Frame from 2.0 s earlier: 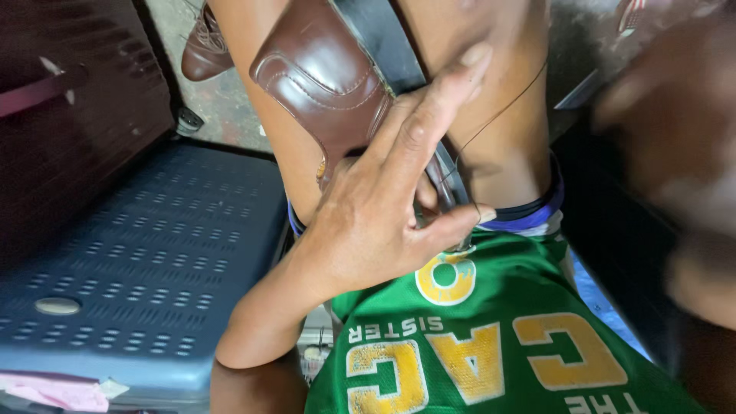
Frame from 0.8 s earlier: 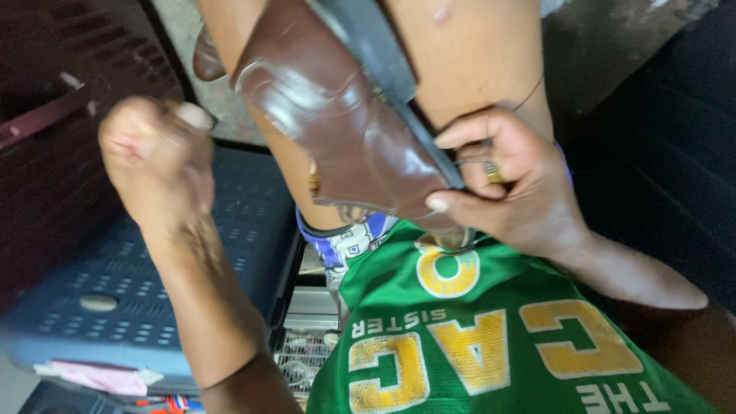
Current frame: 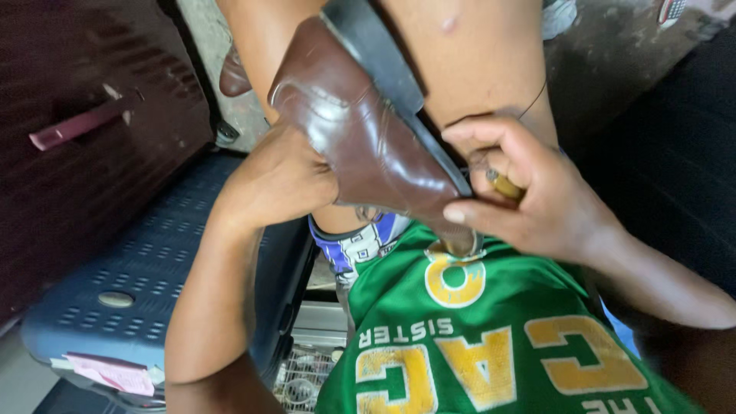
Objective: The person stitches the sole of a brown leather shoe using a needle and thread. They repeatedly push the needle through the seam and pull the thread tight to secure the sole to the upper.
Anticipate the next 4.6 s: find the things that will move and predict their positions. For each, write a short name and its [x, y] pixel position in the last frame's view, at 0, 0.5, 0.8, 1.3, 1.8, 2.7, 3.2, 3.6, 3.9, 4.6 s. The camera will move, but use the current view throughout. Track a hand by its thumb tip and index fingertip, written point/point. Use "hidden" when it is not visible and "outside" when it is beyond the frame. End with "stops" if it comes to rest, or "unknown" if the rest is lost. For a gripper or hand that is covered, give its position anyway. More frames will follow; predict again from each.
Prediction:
brown leather shoe with black sole: [370, 132] [369, 131] [371, 137] [373, 151] [375, 128] [337, 151] [347, 152] [359, 137] stops
stitching awl with yellow handle: [497, 179] [488, 177] [580, 154] [517, 149] [525, 119] [420, 199] [416, 198] [432, 182] [433, 182] [443, 176]
dark sewing thread: [531, 106] [540, 98] [507, 163] [556, 88] [549, 83] [509, 108] stops
left hand: [342, 167]/[358, 133] [346, 167]/[350, 149] [322, 191]/[347, 161] [362, 209]/[373, 171] [351, 205]/[380, 144] [328, 213]/[331, 162] [345, 208]/[346, 172] [389, 213]/[382, 170] [399, 203]/[384, 139] [393, 206]/[392, 173]
right hand: [461, 216]/[468, 128] [457, 221]/[466, 137] [531, 173]/[537, 171] [492, 154]/[496, 181] [499, 137]/[498, 164] [460, 210]/[428, 197] [466, 209]/[428, 192] [479, 192]/[447, 171] [473, 195]/[447, 174] [499, 174]/[445, 167]

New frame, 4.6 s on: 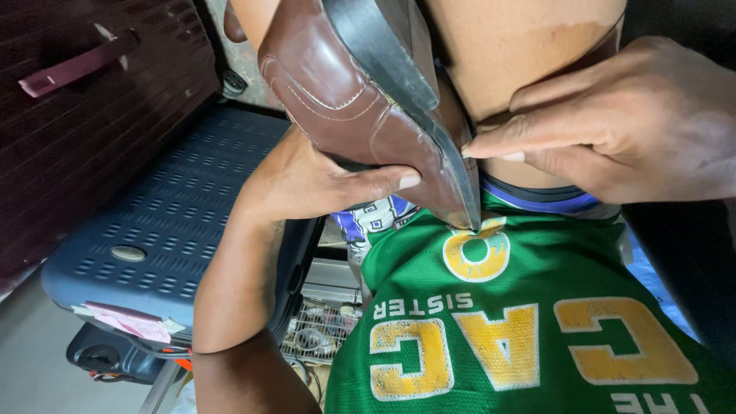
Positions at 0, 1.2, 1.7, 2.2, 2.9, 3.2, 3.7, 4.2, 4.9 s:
brown leather shoe with black sole: [377, 106] [371, 105] [379, 97] [397, 92] [468, 86] [475, 82] [468, 90] [452, 66] [400, 93]
stitching awl with yellow handle: [467, 151] [474, 144] [465, 146] [563, 125] [631, 118] [638, 118] [625, 115] [613, 100] [488, 130]
dark sewing thread: [569, 67] [569, 67] [569, 67] [592, 45] [432, 95] [382, 110] [314, 131] [440, 89] [598, 36]
left hand: [410, 184]/[409, 146] [414, 207]/[402, 115] [442, 177]/[416, 133] [332, 119]/[331, 118] [389, 126]/[373, 119] [319, 90]/[338, 86] [322, 166]/[320, 151] [357, 82]/[372, 90] [397, 131]/[396, 100]
right hand: [532, 150]/[470, 141] [523, 153]/[480, 132] [499, 152]/[491, 140] [513, 138]/[504, 125] [576, 143]/[556, 129] [581, 142]/[563, 126] [566, 140]/[558, 119] [567, 124]/[542, 106] [510, 137]/[496, 122]

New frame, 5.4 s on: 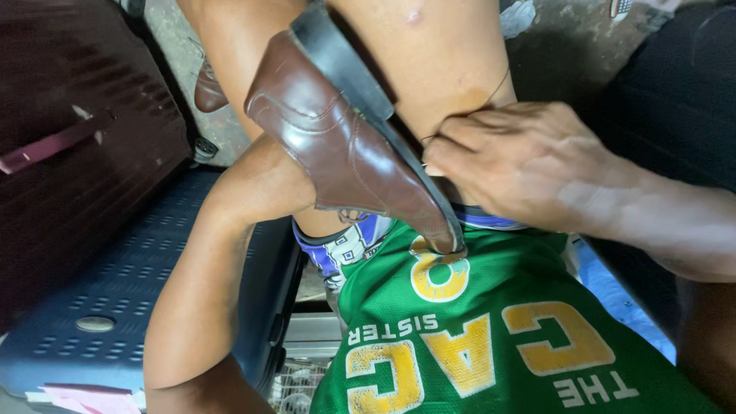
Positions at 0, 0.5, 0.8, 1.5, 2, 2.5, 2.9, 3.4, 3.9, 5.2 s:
brown leather shoe with black sole: [347, 138] [355, 131] [368, 124] [343, 112] [342, 117] [332, 122] [342, 119] [345, 133] [341, 134] [351, 154]
stitching awl with yellow handle: [425, 166] [481, 112] [490, 142] [488, 174] hidden hidden hidden [474, 161] [463, 156] [477, 158]
dark sewing thread: [492, 94] [451, 135] [454, 142] [434, 189] [446, 197] [448, 98] [452, 145] [475, 91] [448, 137] [425, 167]
left hand: [345, 177]/[349, 149] [328, 169]/[346, 140] [376, 185]/[347, 158] [400, 168]/[405, 124] [445, 204]/[437, 73] [445, 205]/[414, 73] [348, 168]/[361, 151] [309, 174]/[283, 184] [202, 136]/[202, 145] [274, 163]/[249, 144]
right hand: [452, 178]/[446, 154] [490, 125]/[544, 117] [491, 152]/[549, 140] [466, 195]/[455, 174] [443, 144]/[452, 130] [541, 97]/[541, 62] [485, 144]/[463, 99] [427, 203]/[429, 130] [420, 203]/[419, 137] [438, 205]/[436, 138]

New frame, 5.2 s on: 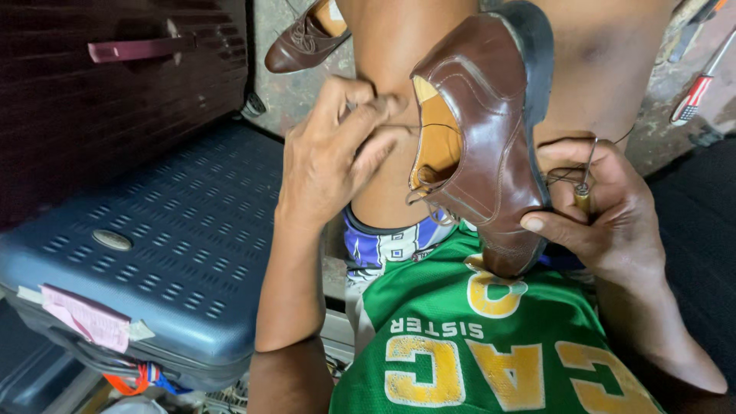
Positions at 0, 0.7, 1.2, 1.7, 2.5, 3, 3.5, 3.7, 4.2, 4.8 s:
brown leather shoe with black sole: [485, 144] [477, 133] [468, 118] [468, 124] [502, 99] [494, 116] [455, 144] [451, 148] [454, 186] [437, 174]
stitching awl with yellow handle: [582, 190] [562, 186] [554, 199] [576, 178] [608, 150] [595, 155] [598, 187] [547, 183] [544, 183] [533, 194]
dark sewing thread: [563, 175] [550, 170] [587, 136] [562, 192] [647, 103] [630, 115] [655, 142] stops
left hand: [399, 131]/[393, 104] [434, 146]/[433, 133] [414, 143]/[435, 142] [415, 146]/[426, 139] [462, 156]/[480, 119] [468, 158]/[468, 137] [407, 182]/[429, 116] [415, 170]/[436, 130] [421, 166]/[451, 140] [424, 169]/[447, 147]
right hand: [524, 223]/[546, 160] [508, 218]/[520, 155] [522, 237]/[554, 138] [548, 210]/[557, 170] [566, 145]/[585, 161] [561, 151]/[566, 168] [531, 234]/[576, 187] [486, 234]/[536, 186] [498, 227]/[520, 174] [495, 243]/[501, 161]

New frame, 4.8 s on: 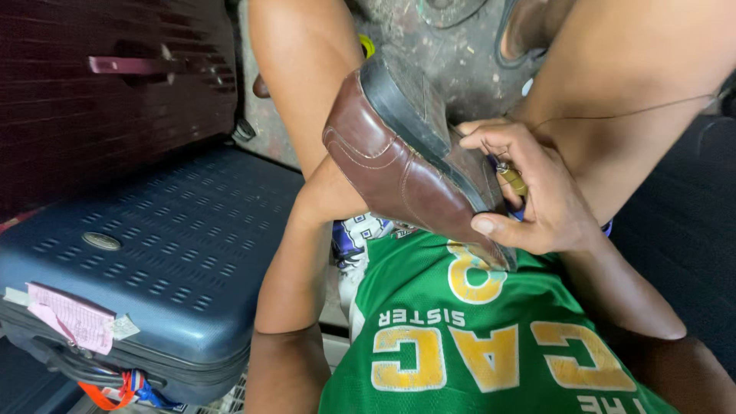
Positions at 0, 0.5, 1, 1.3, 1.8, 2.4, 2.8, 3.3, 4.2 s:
brown leather shoe with black sole: [412, 155] [408, 133] [412, 124] [413, 124] [410, 123] [405, 131] [409, 119] [412, 105] [416, 115]
stitching awl with yellow handle: [506, 171] [499, 130] [485, 127] [482, 131] [479, 129] [474, 138] [471, 129] [476, 124] [485, 117]
left hand: [400, 156]/[421, 136] [420, 153]/[438, 131] [433, 161]/[448, 134] [435, 160]/[449, 133] [438, 150]/[448, 122] [405, 158]/[416, 132] [424, 169]/[425, 143] [440, 136]/[436, 127] [431, 138]/[430, 125]
right hand: [474, 223]/[473, 142] [458, 197]/[478, 118] [456, 154]/[474, 106] [458, 151]/[476, 108] [450, 157]/[468, 104] [451, 159]/[463, 112] [449, 148]/[466, 105] [448, 149]/[466, 106] [451, 141]/[463, 114]

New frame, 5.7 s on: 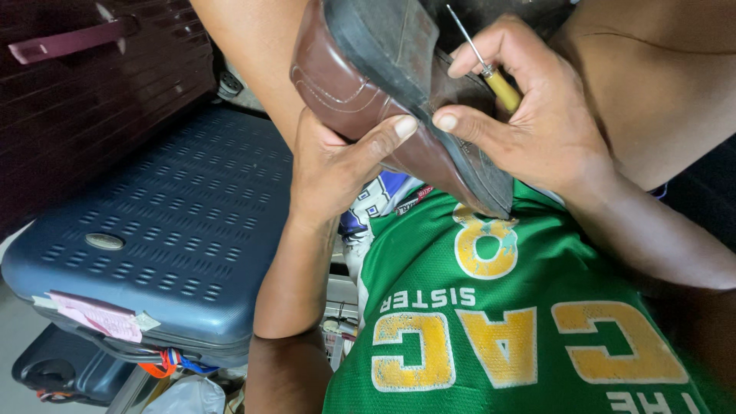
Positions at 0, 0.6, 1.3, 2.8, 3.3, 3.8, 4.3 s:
brown leather shoe with black sole: [397, 98] [394, 90] [385, 110] [421, 89] [419, 84] [425, 85] [414, 90]
stitching awl with yellow handle: [489, 72] [490, 78] [491, 101] [479, 148] [475, 168] [471, 166] [466, 152]
left hand: [408, 125]/[408, 102] [421, 132]/[328, 25] [398, 159]/[391, 108] [440, 132]/[429, 89] [442, 164]/[438, 96] [456, 153]/[443, 89] [449, 148]/[433, 95]
right hand: [437, 118]/[465, 76] [436, 130]/[471, 83] [439, 156]/[458, 99] [525, 182]/[500, 151] [545, 203]/[491, 152] [561, 198]/[519, 162] [518, 165]/[486, 136]

